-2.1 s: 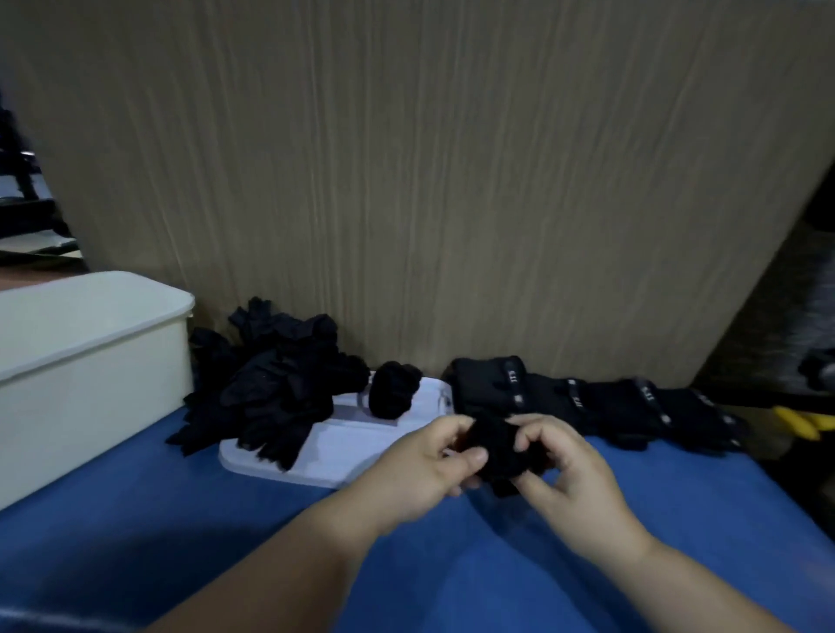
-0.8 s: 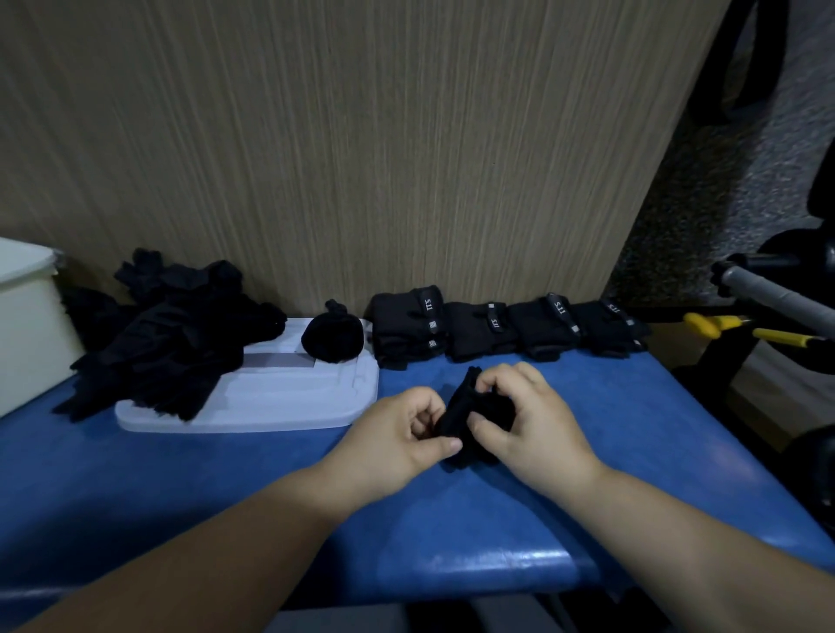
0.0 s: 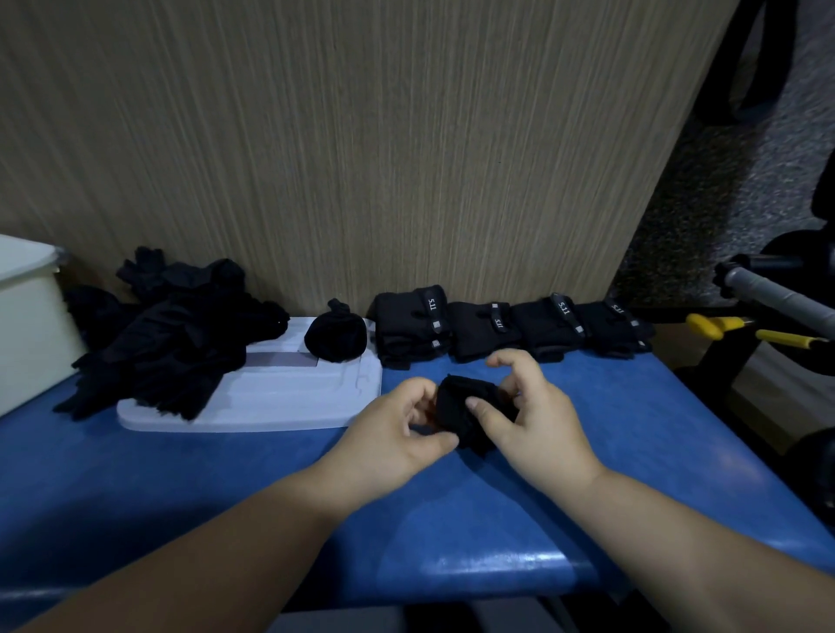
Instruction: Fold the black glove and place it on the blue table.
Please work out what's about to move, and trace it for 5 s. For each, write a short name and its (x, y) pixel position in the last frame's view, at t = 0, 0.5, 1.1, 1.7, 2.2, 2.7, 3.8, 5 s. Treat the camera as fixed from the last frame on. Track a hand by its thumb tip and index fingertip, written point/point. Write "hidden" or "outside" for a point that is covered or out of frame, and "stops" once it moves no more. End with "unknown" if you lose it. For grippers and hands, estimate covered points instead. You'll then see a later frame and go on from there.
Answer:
black fingerless glove: (470, 409) (452, 408) (468, 412) (480, 418) (489, 426) (475, 437) (497, 448) (501, 439)
left hand: (456, 435)/(455, 415) (422, 392)/(420, 396) (417, 395)/(414, 388) (411, 368)/(419, 384) (405, 407)/(405, 394) (436, 377)/(440, 383) (453, 417)/(447, 427) (474, 422)/(477, 414)
right hand: (469, 402)/(482, 376) (458, 415)/(481, 409) (480, 397)/(486, 403) (487, 388)/(491, 394) (492, 386)/(494, 393) (478, 391)/(485, 386) (517, 381)/(520, 365) (516, 448)/(491, 388)

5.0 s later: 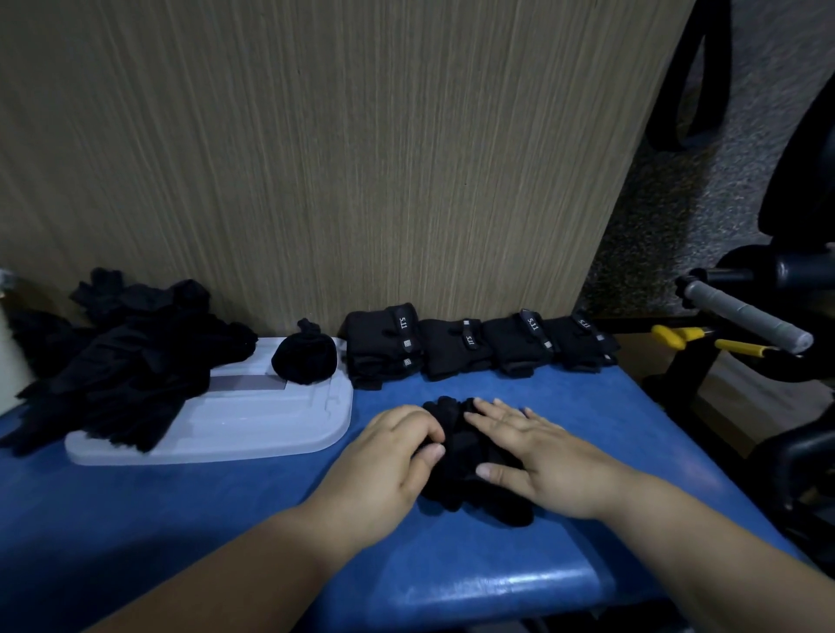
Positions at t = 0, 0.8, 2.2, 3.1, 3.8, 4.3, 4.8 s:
black fingerless glove: (470, 459) (478, 465) (596, 445) (622, 438) stops
black fingerless glove: (304, 356) (304, 356) (304, 356) (304, 356) (323, 393) (405, 439) (466, 436)
left hand: (443, 443)/(446, 434) (451, 484)/(465, 424) (603, 457)/(587, 404) (282, 381)/(269, 367) (311, 378)/(312, 365) (412, 442)/(396, 426) (456, 456)/(451, 445)
right hand: (485, 469)/(461, 406) (495, 420)/(516, 409) (606, 440)/(606, 394) (360, 386)/(348, 364) (325, 387)/(321, 371) (412, 458)/(423, 450) (472, 437)/(501, 433)

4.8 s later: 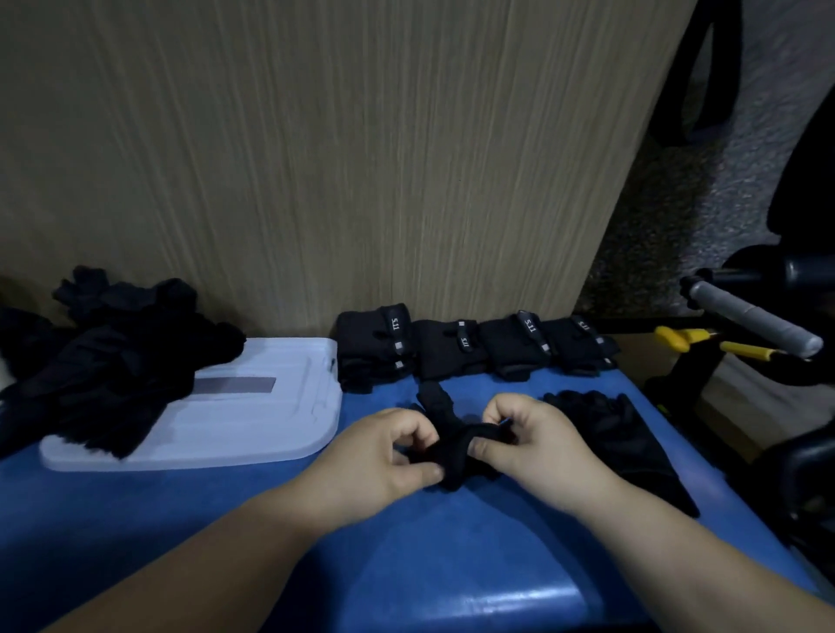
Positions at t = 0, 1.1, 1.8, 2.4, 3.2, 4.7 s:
black fingerless glove: (457, 444) (450, 437) (443, 416) (433, 436) (452, 438) (445, 465)
left hand: (445, 466)/(439, 455) (440, 431)/(424, 422) (419, 430)/(399, 429) (418, 406)/(420, 410) (421, 400)/(406, 386) (417, 442)/(431, 430)
right hand: (462, 445)/(492, 442) (463, 416)/(492, 435) (469, 425)/(475, 409) (477, 440)/(469, 429) (469, 426)/(460, 385) (447, 486)/(426, 428)

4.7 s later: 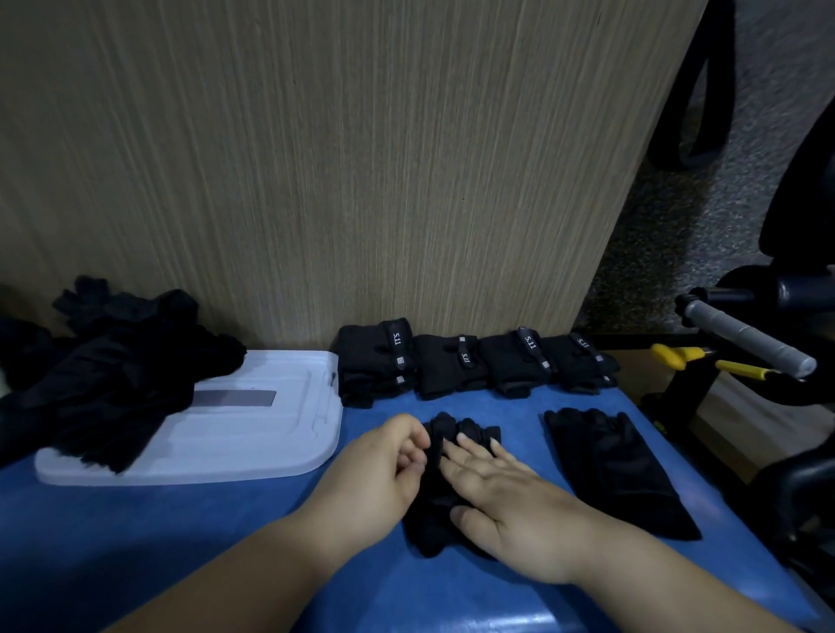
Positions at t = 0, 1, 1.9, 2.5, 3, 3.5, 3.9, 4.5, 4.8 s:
black fingerless glove: (616, 470) (608, 472) (595, 489) (510, 472) (499, 464) (491, 471) (490, 482) (486, 469) (489, 473)
black fingerless glove: (446, 483) (496, 481) (495, 477) (470, 488) (486, 487) (484, 486) (485, 495) (478, 485) (480, 488)
left hand: (419, 459)/(433, 448) (483, 489)/(479, 441) (506, 495)/(484, 437) (450, 457)/(466, 440) (481, 456)/(465, 462) (466, 459)/(459, 405) (472, 477)/(481, 432) (440, 484)/(451, 429) (434, 492)/(476, 438)
right hand: (449, 505)/(428, 445) (608, 444)/(643, 430) (575, 464)/(575, 404) (541, 443)/(545, 423) (510, 444)/(509, 412) (505, 461)/(499, 437) (496, 473)/(474, 428) (537, 479)/(507, 431) (559, 497)/(507, 458)

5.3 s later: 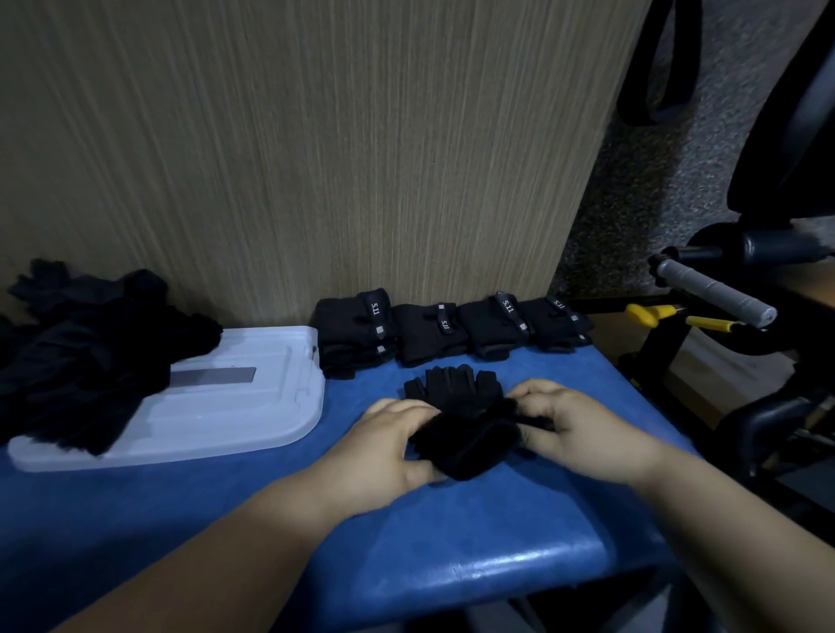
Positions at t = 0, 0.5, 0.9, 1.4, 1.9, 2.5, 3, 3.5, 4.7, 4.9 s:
black fingerless glove: (467, 424) (456, 409) (456, 409) (451, 416) (460, 433) (443, 440) (448, 447) (444, 401) (417, 321) (415, 322)
black fingerless glove: (467, 441) (454, 404) (453, 404) (450, 411) (457, 430) (442, 435) (447, 442) (443, 395) (415, 314) (413, 314)
left hand: (455, 466)/(458, 423) (418, 391)/(416, 407) (424, 406)/(411, 383) (416, 400)/(414, 353) (445, 429)/(445, 381) (399, 402)/(385, 393) (433, 428)/(392, 426) (434, 375)/(391, 333) (373, 328)/(364, 298) (375, 330)/(366, 295)
right hand: (501, 435)/(500, 434) (464, 442)/(468, 402) (465, 392)/(487, 426) (477, 400)/(488, 345) (482, 410)/(444, 373) (462, 423)/(472, 416) (458, 439)/(456, 414) (441, 402)/(454, 390) (419, 311)/(442, 267) (414, 311)/(413, 289)

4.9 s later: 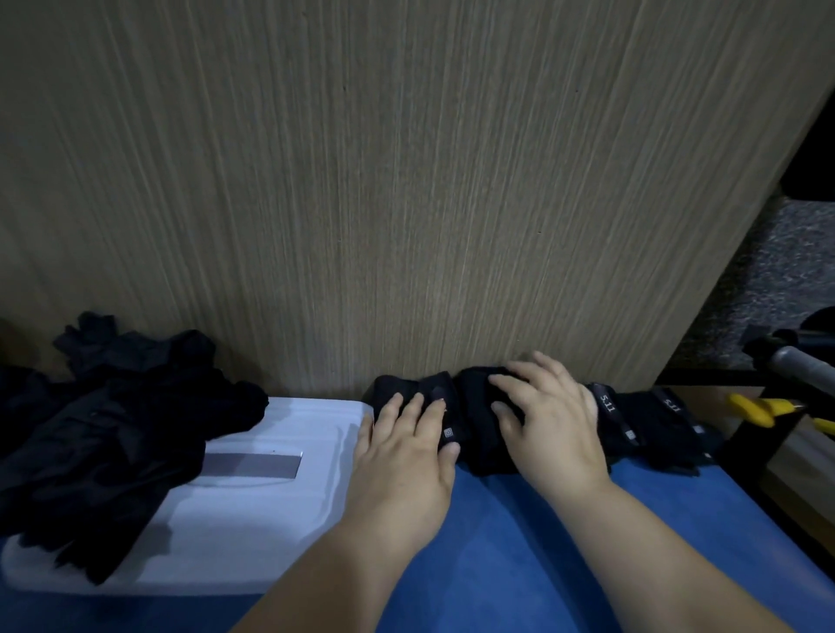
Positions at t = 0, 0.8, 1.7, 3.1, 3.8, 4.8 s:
black fingerless glove: hidden hidden hidden (478, 572) (516, 571) (545, 567)
left hand: (449, 429)/(438, 380) (447, 433)/(439, 376) (79, 458)/(31, 406) (508, 588)/(490, 553) (504, 564)/(490, 521) (521, 621)/(524, 568)
right hand: (494, 403)/(493, 374) (491, 397)/(488, 381) (155, 463)/(182, 415) (506, 580)/(506, 563) outside/(545, 564) (538, 584)/(601, 582)

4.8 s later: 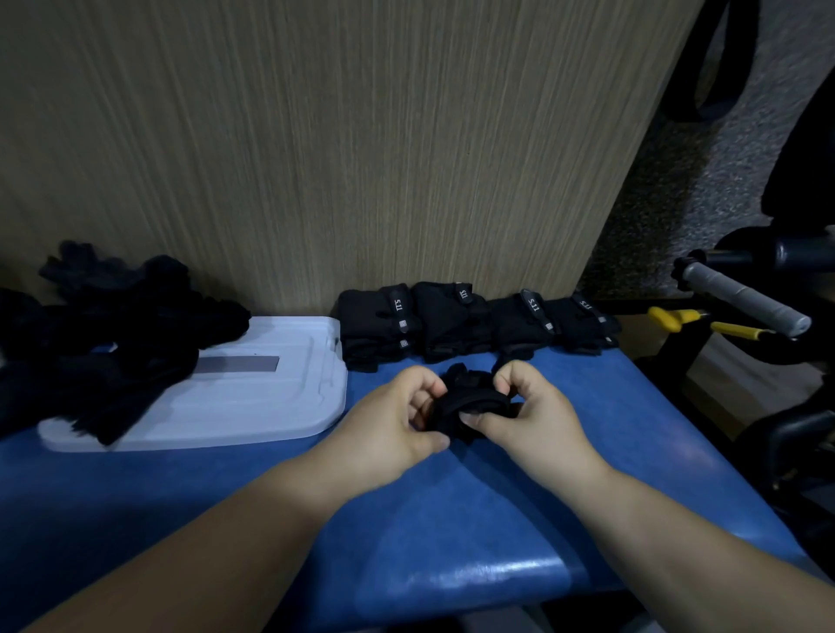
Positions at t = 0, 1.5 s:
left hand: (450, 439)/(451, 402) (447, 405)/(459, 380)
right hand: (463, 415)/(505, 406) (476, 395)/(508, 402)

